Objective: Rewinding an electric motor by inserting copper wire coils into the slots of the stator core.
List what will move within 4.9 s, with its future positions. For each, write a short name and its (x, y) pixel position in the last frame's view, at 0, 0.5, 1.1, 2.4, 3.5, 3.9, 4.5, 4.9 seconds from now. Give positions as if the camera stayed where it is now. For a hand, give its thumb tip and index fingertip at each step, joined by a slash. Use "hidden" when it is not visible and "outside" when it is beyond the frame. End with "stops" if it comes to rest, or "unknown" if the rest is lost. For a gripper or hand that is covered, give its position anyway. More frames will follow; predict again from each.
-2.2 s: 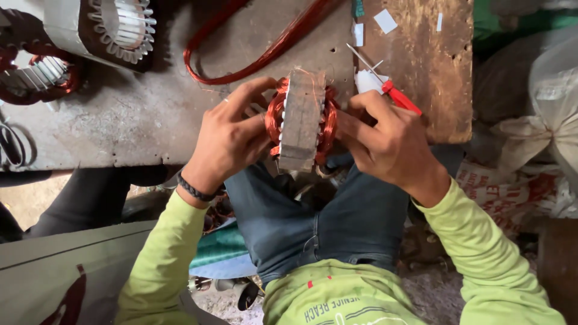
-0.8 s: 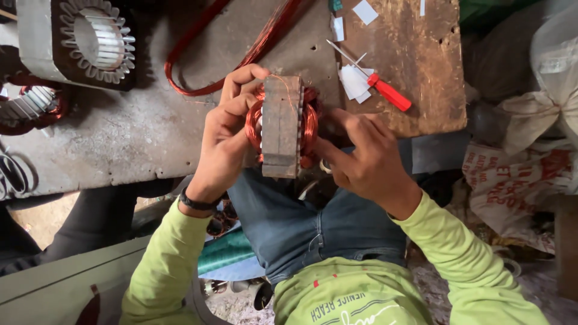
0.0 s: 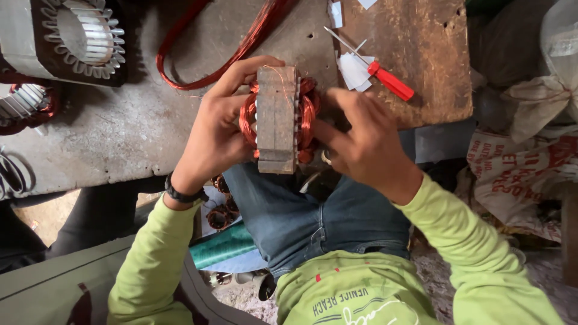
left hand: (281, 136)/(286, 110) (265, 120)/(266, 102) (254, 136)/(257, 112) (256, 142)/(259, 113) (256, 128)/(259, 108) (257, 123)/(259, 105) (245, 129)/(250, 115) (256, 128)/(253, 122)
right hand: (331, 138)/(313, 118) (312, 118)/(310, 110) (320, 126)/(316, 118) (318, 127)/(310, 111) (309, 126)/(312, 112) (307, 124)/(310, 110) (315, 129)/(308, 119) (306, 125)/(309, 106)

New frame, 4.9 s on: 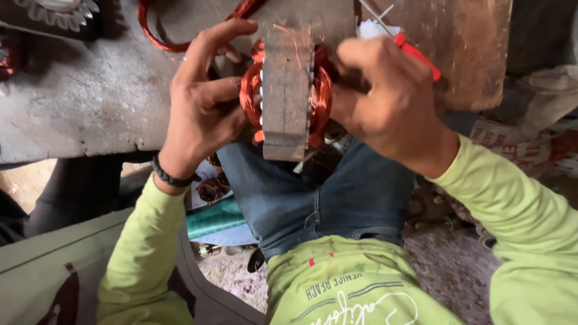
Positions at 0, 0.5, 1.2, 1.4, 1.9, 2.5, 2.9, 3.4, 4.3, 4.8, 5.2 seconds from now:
steel stator core with copper windings: (287, 93) (279, 96) (291, 105) (288, 97) (288, 91) (281, 88) (280, 90) (278, 96) (281, 92) stops
red-handled screwdriver: (398, 40) (398, 40) (398, 40) (398, 40) (389, 45) (372, 77) (360, 102) (344, 132) (354, 146) (347, 128) (364, 109)
left hand: (263, 101)/(260, 93) (242, 96)/(242, 93) (254, 109)/(249, 102) (253, 107)/(254, 100) (279, 142)/(274, 73) (240, 103)/(270, 62) (251, 93)/(262, 69) (250, 96)/(252, 75) (259, 106)/(273, 69) (234, 119)/(254, 89) (265, 151)/(271, 78)
right hand: (320, 100)/(325, 78) (328, 105)/(326, 97) (339, 116)/(341, 110) (331, 109)/(336, 100) (381, 61)/(398, 36) (333, 127)/(325, 103) (326, 128)/(323, 114) (350, 148)/(330, 124) (356, 154)/(329, 127) (337, 143)/(317, 117) (377, 131)/(363, 103)

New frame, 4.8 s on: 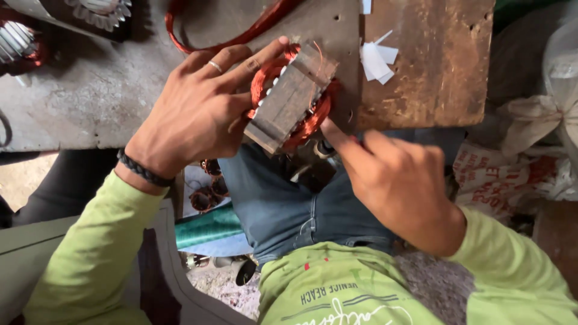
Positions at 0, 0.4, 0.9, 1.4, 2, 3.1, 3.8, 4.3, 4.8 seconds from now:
red-handled screwdriver: (354, 140) (373, 123) (389, 66) stops
left hand: (244, 125)/(267, 98) (272, 158)/(284, 89) (279, 155)/(276, 92) (284, 151)/(273, 105) (283, 155)/(269, 100) (280, 159)/(270, 98) stops
right hand: (343, 153)/(326, 128) (382, 144)/(371, 117) (337, 121)/(343, 124) (318, 123)/(323, 116) (335, 140)/(329, 128) (325, 124)/(331, 123) (324, 127)/(329, 121) (327, 127)/(337, 122) (328, 128)/(335, 120)

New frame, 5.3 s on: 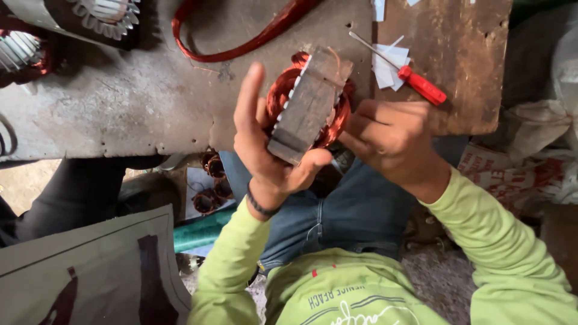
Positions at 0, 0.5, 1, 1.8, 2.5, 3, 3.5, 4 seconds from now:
steel stator core with copper windings: (311, 105) (303, 87) (306, 89) (321, 81) (282, 61) (324, 86) (311, 70) (319, 78)
left hand: (333, 168)/(250, 74) (293, 95)/(270, 51) (308, 99)/(283, 52) (344, 80)/(325, 42) outside/(293, 2) (344, 85)/(319, 54) (327, 54)/(305, 27) (336, 75)/(314, 42)
right hand: (339, 134)/(348, 127) (331, 126)/(332, 110) (342, 137)/(330, 119) (310, 142)/(303, 127) (297, 119)/(297, 105) (342, 132)/(331, 125) (317, 113)/(311, 107) (361, 112)/(333, 111)

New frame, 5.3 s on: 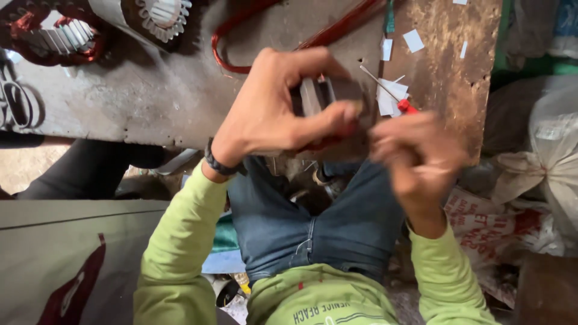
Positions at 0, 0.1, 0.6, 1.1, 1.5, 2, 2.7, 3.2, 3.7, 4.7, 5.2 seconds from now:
steel stator core with copper windings: (330, 110) (331, 120) (322, 115) (311, 92) (306, 99) (311, 108) (346, 129) (313, 110) (311, 131) (331, 103) (314, 105)
red-handled screwdriver: (402, 105) (402, 105) (402, 105) (402, 105) (402, 105) (402, 105) (402, 105) (402, 105) (402, 105) (449, 110) (350, 179)
left hand: (348, 105)/(337, 79) (346, 137)/(343, 99) (339, 131)/(327, 86) (328, 55)/(322, 35) (319, 68)/(310, 56) (329, 87)/(307, 60) (329, 188)/(295, 132) (346, 191)/(303, 137) (340, 200)/(295, 166) (377, 130)/outside (341, 115)/(283, 20)
right hand: (371, 138)/(360, 140) (404, 118)/(399, 94) (291, 208)/(296, 185) (318, 142)/(319, 131) (311, 145)/(303, 137) (375, 112)/(374, 78) (339, 181)/(350, 136) (325, 168)/(330, 113) (330, 189)/(343, 139) (433, 119)/(446, 104) (348, 191)/(352, 169)

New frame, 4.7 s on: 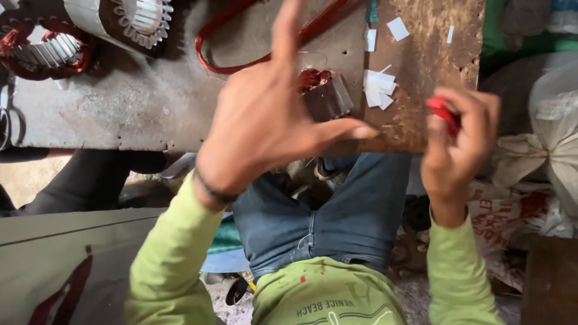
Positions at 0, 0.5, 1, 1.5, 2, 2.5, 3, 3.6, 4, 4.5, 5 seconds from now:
steel stator core with copper windings: (318, 104) (299, 106) (296, 104) (296, 104) (295, 106) (291, 99) (293, 95) (289, 90) (312, 88) (324, 87) (326, 89)
red-handled screwdriver: (436, 105) (343, 177) (333, 173) (334, 167) (327, 170) (324, 159) (332, 161) (344, 163) (353, 166) (356, 161) (353, 156)
left hand: (365, 128)/outside (325, 114)/(264, 26) (319, 116)/(243, 26) (315, 117)/(250, 34) (315, 120)/(250, 33) (289, 105)/(276, 63) (290, 87)/(285, 57) (280, 68)/(282, 45) (329, 65)/(321, 40) (355, 71)/(344, 47) (356, 76)/(344, 50)
right hand: (424, 114)/(436, 99) (343, 189)/(345, 167) (341, 181)/(333, 164) (336, 169)/(330, 159) (334, 166)/(323, 159) (323, 165)/(329, 156) (365, 198)/(325, 183) (309, 190)/(322, 189) (377, 271)/(360, 229) (375, 238)/(362, 216) (364, 223)/(359, 210)

